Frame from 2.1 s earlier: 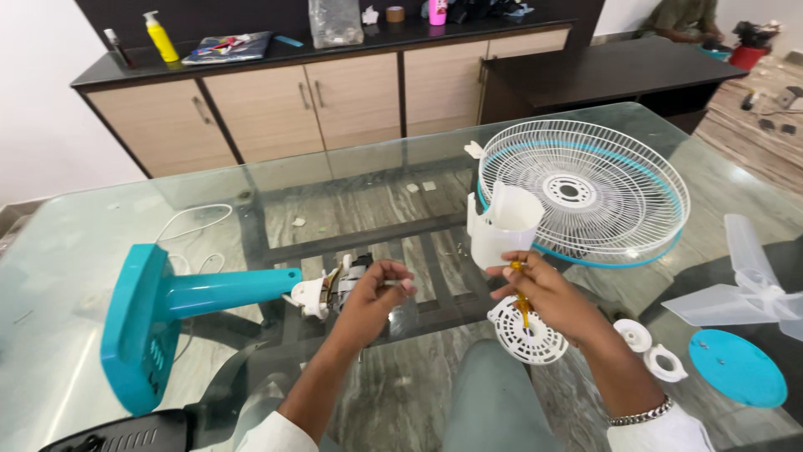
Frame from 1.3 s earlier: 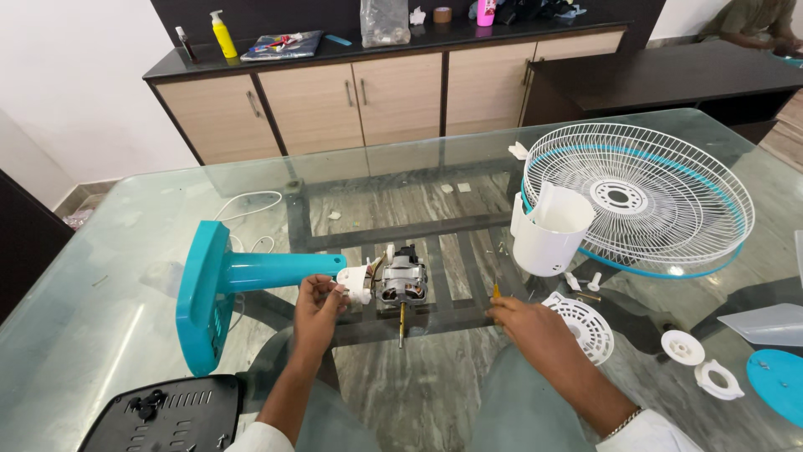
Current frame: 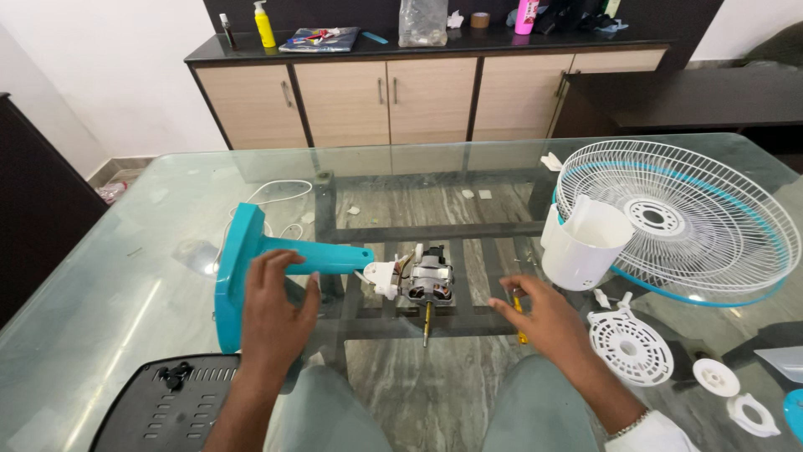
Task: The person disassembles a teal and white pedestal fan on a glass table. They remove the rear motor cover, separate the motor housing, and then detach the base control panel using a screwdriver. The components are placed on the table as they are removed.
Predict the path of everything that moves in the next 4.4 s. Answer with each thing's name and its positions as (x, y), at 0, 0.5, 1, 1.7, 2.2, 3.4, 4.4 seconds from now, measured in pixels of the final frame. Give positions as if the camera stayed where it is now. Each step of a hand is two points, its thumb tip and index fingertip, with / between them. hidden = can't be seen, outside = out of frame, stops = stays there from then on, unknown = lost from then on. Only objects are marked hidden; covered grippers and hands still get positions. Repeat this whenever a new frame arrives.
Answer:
teal fan base with neck: (257, 257) (278, 252) (262, 253) (264, 261) stops
fan motor with white bracket: (425, 279) (431, 278) (441, 278) (458, 285) (447, 297) (452, 306) (456, 311)
left hand: (313, 280)/(297, 261) (263, 275)/(237, 244) (250, 269)/(220, 244) (334, 310)/(303, 287) (395, 292)/(407, 290) (395, 297)/(401, 265) (402, 302)/(408, 286)
right hand: (495, 305)/(507, 284) (426, 312)/(446, 252) (435, 303)/(459, 257) (452, 312)/(477, 266) (439, 334)/(460, 281) (445, 334)/(469, 278) (450, 336)/(470, 285)

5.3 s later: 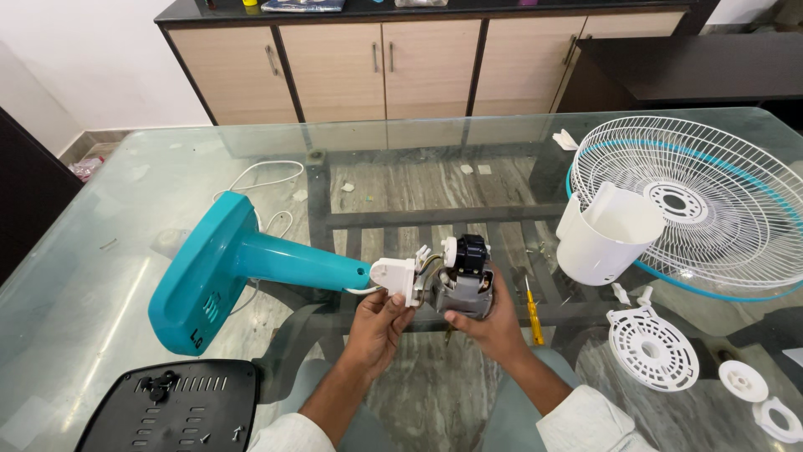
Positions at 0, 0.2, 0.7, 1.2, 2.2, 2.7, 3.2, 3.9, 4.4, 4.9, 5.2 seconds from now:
fan motor with white bracket: (459, 280) (459, 277) (455, 277) (455, 276) (458, 277) (457, 278) (448, 276) stops
left hand: (400, 294)/(405, 287) (402, 293)/(408, 284) (405, 294)/(411, 283) (404, 291)/(410, 283) (408, 292)/(415, 286) (407, 296)/(412, 289) (379, 307)/(381, 300) (14, 322)/(65, 297) unknown
right hand: (450, 314)/(472, 259) (452, 301)/(464, 269) (465, 281)/(478, 262) (456, 287)/(470, 256) (452, 297)/(482, 265) (452, 299)/(482, 264) (450, 296)/(492, 258) (453, 297)/(489, 261) (460, 294)/(488, 262) (454, 296)/(484, 261) (441, 301)/(473, 253)

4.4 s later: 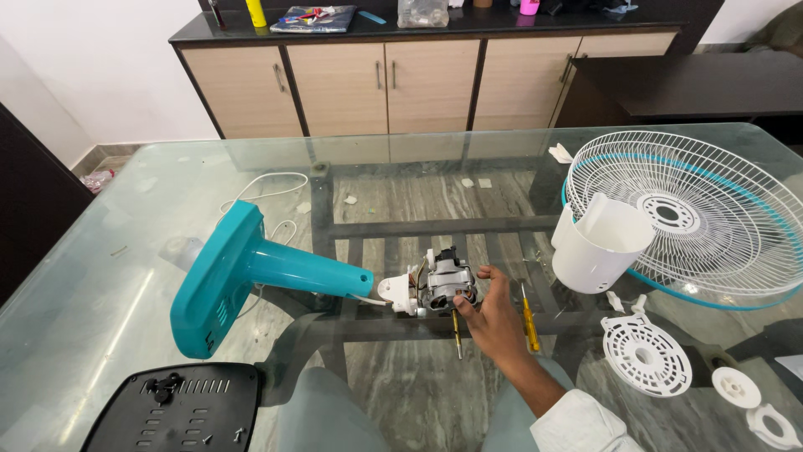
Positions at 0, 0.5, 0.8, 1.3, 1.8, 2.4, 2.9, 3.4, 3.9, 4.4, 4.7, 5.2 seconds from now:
teal fan base with neck: (243, 271) (243, 271) (243, 271) (246, 269) (277, 265) (327, 288) (326, 288) (344, 301) (418, 320) (424, 307) (421, 296) (418, 296)
fan motor with white bracket: (444, 284) (443, 283) (445, 280) (443, 278) (444, 242) (449, 219) (459, 216) (456, 211) (445, 198) (455, 195) stops
black switch panel with white buttons: hidden hidden hidden hidden hidden (293, 342) (297, 338) (304, 353) (390, 397) (403, 388) (402, 376) (401, 373)
white capacitor: hidden hidden hidden hidden hidden hidden hidden (281, 334) (351, 381) (361, 375) (362, 364) (361, 362)
right hand: (460, 299)/(486, 269) (453, 302)/(483, 269) (441, 306)/(472, 261) (444, 299)/(456, 260) (450, 261)/(460, 233) (459, 237)/(469, 208) (449, 285)/(454, 257) (458, 260)/(472, 225) (456, 242)/(465, 208) (505, 243)/(471, 255) (490, 316)/(485, 273) (489, 303)/(508, 279)

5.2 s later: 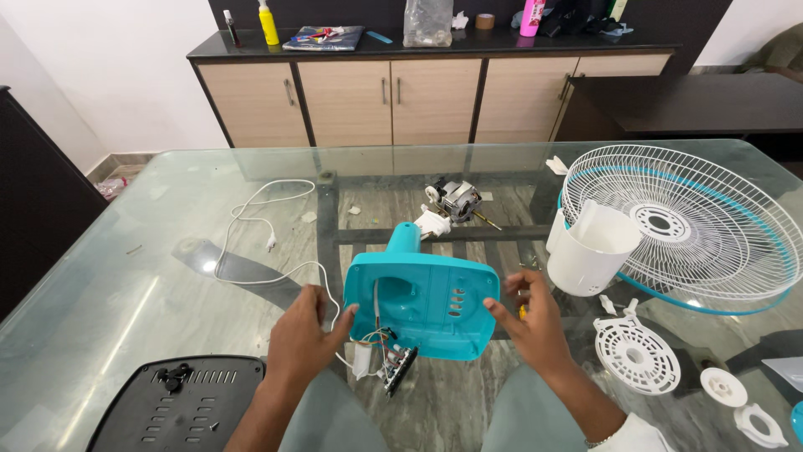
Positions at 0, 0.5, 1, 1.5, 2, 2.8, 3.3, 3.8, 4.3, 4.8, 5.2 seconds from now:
teal fan base with neck: (418, 295) (424, 289) (424, 289) (424, 289) (424, 289) (424, 289) (424, 289) (424, 289) (424, 289) (425, 283) (429, 280)
black switch panel with white buttons: (400, 370) (399, 370) (399, 376) (429, 356) (442, 371) (443, 350) (457, 331) (465, 318) (466, 316) (460, 311) (460, 306)
white capacitor: (361, 359) (368, 358) (376, 357) (384, 356) (395, 358) (384, 340) hidden hidden hidden (404, 337) (404, 337)
left hand: (358, 314)/(328, 308) (384, 412)/(387, 369) (382, 401)/(390, 365) (417, 396)/(409, 320) (398, 377)/(395, 340) (401, 351)/(400, 317) (393, 352)/(414, 311) (443, 365)/(446, 313) (468, 344)/(464, 308) (453, 319)/(454, 295) (452, 311)/(460, 289)
right hand: (486, 305)/(505, 282) (423, 395)/(417, 374) (417, 387)/(401, 351) (433, 375)/(426, 342) (455, 376)/(438, 358) (456, 364)/(443, 353) (467, 354)/(454, 339) (461, 345)/(461, 328) (469, 338)/(483, 325) (480, 334)/(491, 315) (468, 328)/(475, 310)

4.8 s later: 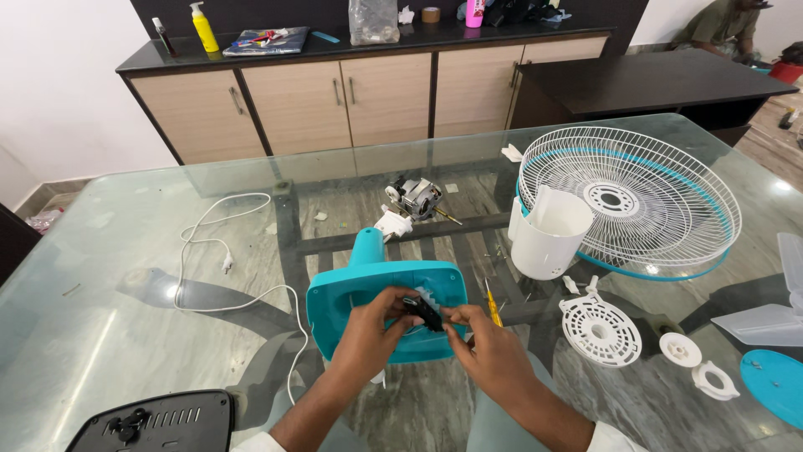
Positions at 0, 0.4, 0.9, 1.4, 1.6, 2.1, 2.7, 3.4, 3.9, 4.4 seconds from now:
teal fan base with neck: (383, 289) (386, 286) (378, 266) stops
black switch panel with white buttons: (423, 311) (422, 307) (413, 277) (415, 282) (413, 283) (407, 282) (412, 282) stops
left hand: (416, 321)/(415, 296) (413, 313)/(420, 289) (399, 280)/(401, 263) (401, 281)/(404, 269) (402, 284)/(401, 271) (397, 277)/(401, 264) (404, 275)/(408, 270) (403, 276)/(406, 268) (408, 276)/(404, 267) (411, 280)/(406, 255)
right hand: (445, 331)/(454, 311) (433, 327)/(438, 308) (431, 283)/(438, 273) (445, 260)/(453, 254) (442, 263)/(451, 257) (438, 267)/(450, 261) (420, 296)/(424, 280) (424, 296)/(439, 279) (416, 294)/(434, 262) (420, 290)/(433, 261)

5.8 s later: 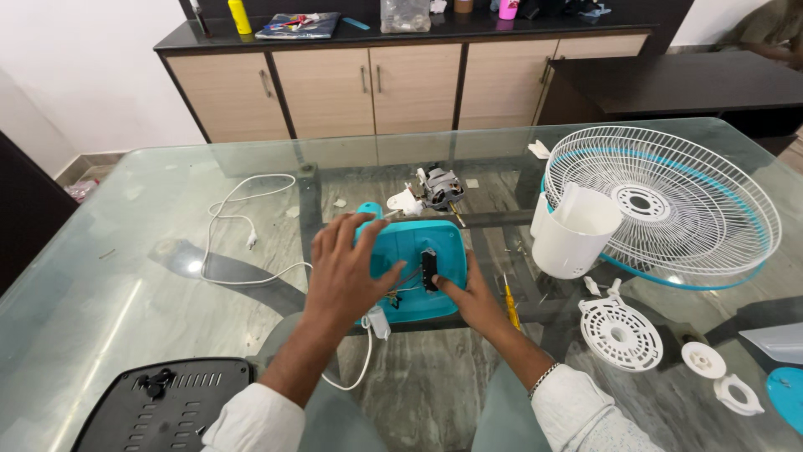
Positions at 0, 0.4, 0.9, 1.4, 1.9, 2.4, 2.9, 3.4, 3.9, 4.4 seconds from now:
small metal screw: hidden hidden (196, 436) (198, 440) (255, 379) (409, 279) (429, 260) hidden hidden hidden
left hand: (400, 268)/(383, 223) (256, 322)/(250, 303) (188, 450)/(180, 433) (198, 446)/(189, 442) (245, 386)/(246, 380) (405, 287)/(407, 274) (426, 266)/(415, 239) (427, 263)/(421, 239) (430, 261)/(424, 231) (430, 260)/(426, 228)

